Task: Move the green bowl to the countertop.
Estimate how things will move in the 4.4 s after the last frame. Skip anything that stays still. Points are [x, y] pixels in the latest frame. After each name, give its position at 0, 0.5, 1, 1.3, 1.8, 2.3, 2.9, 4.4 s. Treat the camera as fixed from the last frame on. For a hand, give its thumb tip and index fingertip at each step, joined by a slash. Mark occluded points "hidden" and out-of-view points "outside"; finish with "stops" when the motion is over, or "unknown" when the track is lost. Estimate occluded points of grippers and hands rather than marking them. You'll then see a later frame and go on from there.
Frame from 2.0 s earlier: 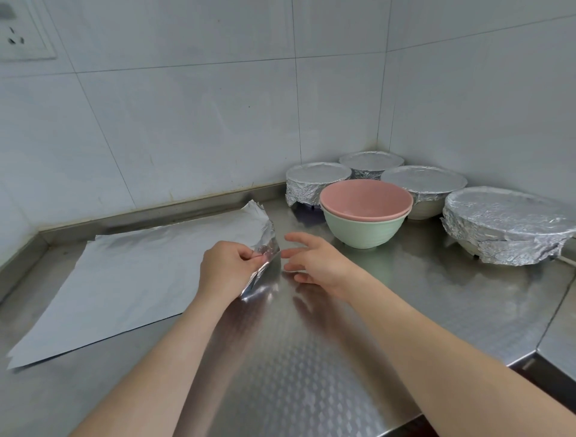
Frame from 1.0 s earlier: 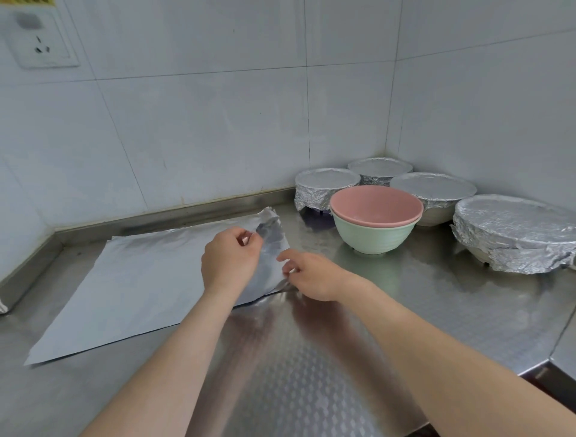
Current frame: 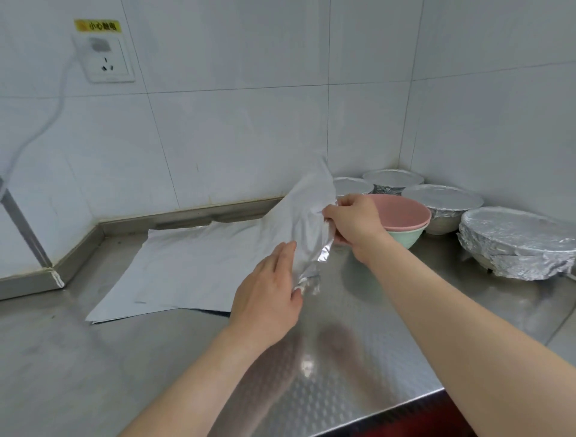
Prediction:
aluminum foil sheet: [234, 259] [275, 280] [268, 308] [258, 302] [251, 298] [257, 306] [265, 281] [274, 277]
left hand: [298, 279]/[291, 234] [242, 322]/[264, 319] [190, 329]/[223, 331] [194, 337]/[215, 333] [181, 341]/[188, 327] [174, 358]/[184, 348] [181, 304]/[181, 321] [197, 326]/[193, 278]
right hand: [327, 217]/[330, 211] [408, 283]/[417, 237] [394, 328]/[376, 322] [371, 342]/[349, 329] [375, 418]/[329, 331] [367, 342]/[348, 336] [352, 289]/[357, 304] [357, 266]/[368, 282]

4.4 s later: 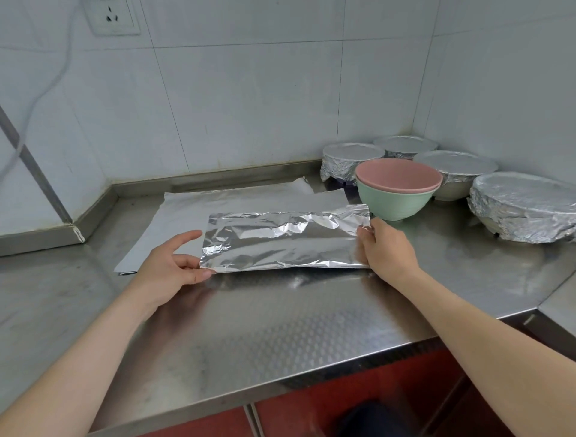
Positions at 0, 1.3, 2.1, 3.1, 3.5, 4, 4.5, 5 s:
aluminum foil sheet: [284, 234] [305, 242] [302, 250] [297, 250] [298, 250] [302, 249] [304, 246] [303, 251]
left hand: [212, 276]/[206, 233] [232, 247]/[231, 255] [221, 256]/[219, 267] [221, 254]/[211, 262] [218, 257]/[214, 267] [312, 274]/[301, 249] [304, 280]/[297, 245] [281, 280]/[270, 247]
right hand: [364, 226]/[375, 241] [385, 230]/[397, 248] [374, 239]/[387, 248] [374, 240]/[383, 245] [375, 241]/[384, 250] [377, 241]/[386, 249] [295, 270]/[299, 245] [347, 272]/[361, 245]

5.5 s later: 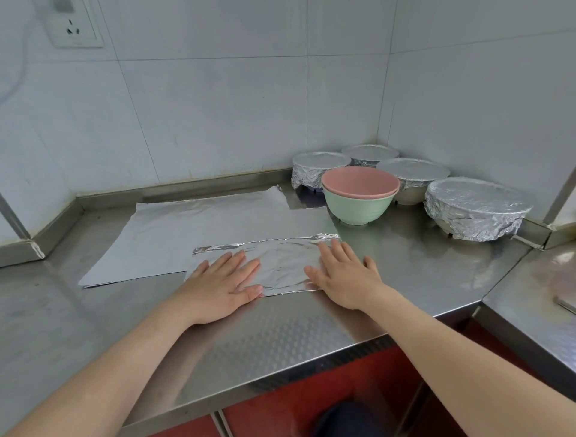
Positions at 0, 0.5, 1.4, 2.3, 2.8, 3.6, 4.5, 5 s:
aluminum foil sheet: [268, 254] [263, 257] [259, 249] [194, 229] [189, 243] stops
pink bowl: [360, 184] [360, 184] [360, 184] [360, 184] [360, 181] [382, 131] [392, 214] [398, 220]
green bowl: [358, 208] [358, 208] [358, 208] [358, 208] [358, 208] [369, 188] [330, 184] [328, 189]
left hand: [261, 288]/[259, 257] [181, 279]/[178, 293] [195, 251]/[185, 246] [140, 269]/[141, 252] [296, 219]/[306, 206] [356, 205]/[346, 206] [329, 198]/[333, 192] [279, 237]/[292, 235]
right hand: [308, 266]/[321, 240] [314, 271]/[320, 245] [300, 291]/[302, 251] [310, 221]/[306, 196] [352, 194]/[349, 195] [394, 163]/[399, 162] [389, 225]/[403, 226] [328, 239]/[318, 225]

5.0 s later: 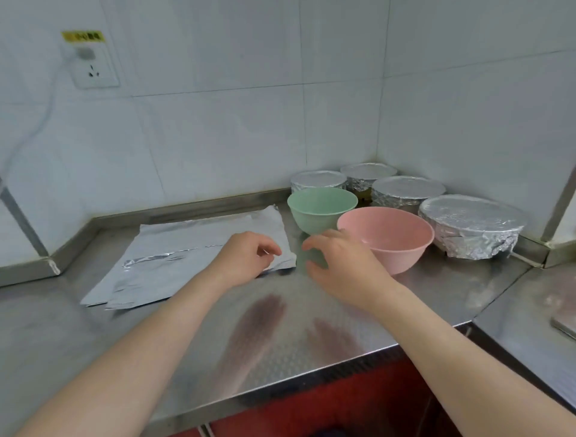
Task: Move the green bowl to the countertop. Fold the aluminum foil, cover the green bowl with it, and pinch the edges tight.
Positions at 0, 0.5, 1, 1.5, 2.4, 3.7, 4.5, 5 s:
aluminum foil sheet: [184, 264] [189, 260] [189, 258] [195, 202] [217, 201] [337, 81] [226, 236] [228, 245]
pink bowl: [387, 239] [387, 239] [387, 239] [387, 239] [387, 239] [317, 258] [184, 285] [184, 285]
left hand: [269, 255]/[281, 254] [215, 271]/[209, 282] [183, 280]/[186, 278] [157, 200]/[150, 184] [205, 201]/[188, 187] [277, 267]/[292, 269] [198, 281]/[205, 279] [222, 275]/[226, 271]
right hand: [311, 257]/[303, 243] [268, 269]/[257, 249] [261, 264]/[251, 261] [230, 168]/[238, 128] [220, 226]/[214, 201] [363, 112]/[348, 106] [255, 256]/[245, 249] [283, 230]/[281, 211]

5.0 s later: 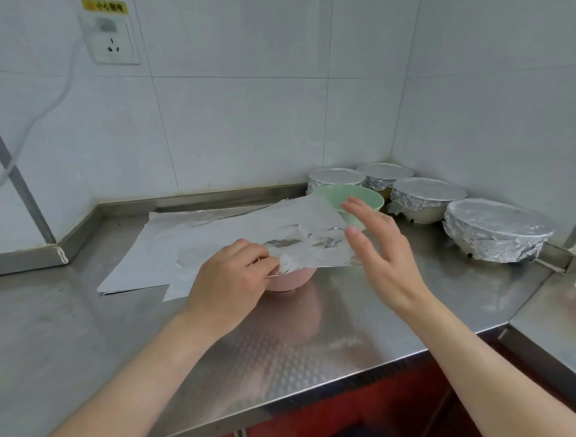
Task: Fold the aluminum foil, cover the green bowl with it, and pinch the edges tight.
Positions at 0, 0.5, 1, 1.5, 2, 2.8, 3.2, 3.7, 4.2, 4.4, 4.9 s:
aluminum foil sheet: [265, 239] [279, 241] [271, 248] [253, 250] [261, 248] [254, 248] [256, 251] [258, 254] [263, 256] [263, 256] [260, 252]
green bowl: [351, 202] [351, 202] [351, 202] [351, 202] [349, 207] [371, 214] stops
left hand: [265, 270]/[270, 266] [263, 269]/[272, 267] [249, 271]/[261, 272] [252, 281]/[276, 256] [246, 283]/[275, 256] [251, 269]/[258, 267] [253, 274]/[258, 267] [249, 274]/[256, 266] [261, 277]/[267, 268] [259, 277]/[264, 265] [261, 272]/[263, 266]
right hand: [344, 225]/[334, 206] [336, 248]/[323, 242] [366, 221]/[327, 241] [311, 248]/[308, 235] [357, 216]/[354, 217] [271, 260]/[276, 262] [268, 272]/[268, 270] [321, 259]/[333, 238] [332, 264]/[337, 240] [332, 267]/[343, 242] [263, 268]/[263, 269]

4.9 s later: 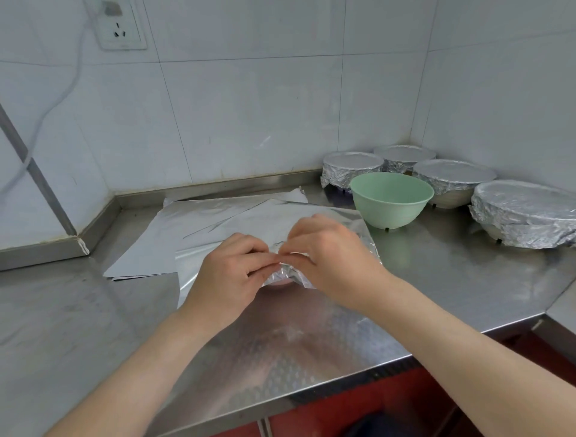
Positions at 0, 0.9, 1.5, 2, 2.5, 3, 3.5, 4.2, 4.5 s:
aluminum foil sheet: [277, 241] [279, 241] [300, 257] [303, 264] [308, 263] [309, 282] [320, 284] stops
pink bowl: [282, 283] [282, 280] [297, 306] hidden hidden hidden hidden hidden hidden
left hand: [279, 262]/[280, 255] [275, 260]/[276, 258] [282, 278]/[288, 277] [314, 281]/[312, 280] [309, 280]/[304, 281] [277, 284]/[275, 287] [296, 297]/[296, 288] stops
right hand: [281, 257]/[280, 259] [293, 262]/[293, 258] [317, 297]/[311, 292] [313, 284]/[310, 282] [315, 290]/[312, 282] [308, 273]/[302, 258] [368, 222]/[371, 224] [364, 247]/[358, 261] [374, 236]/[384, 225]

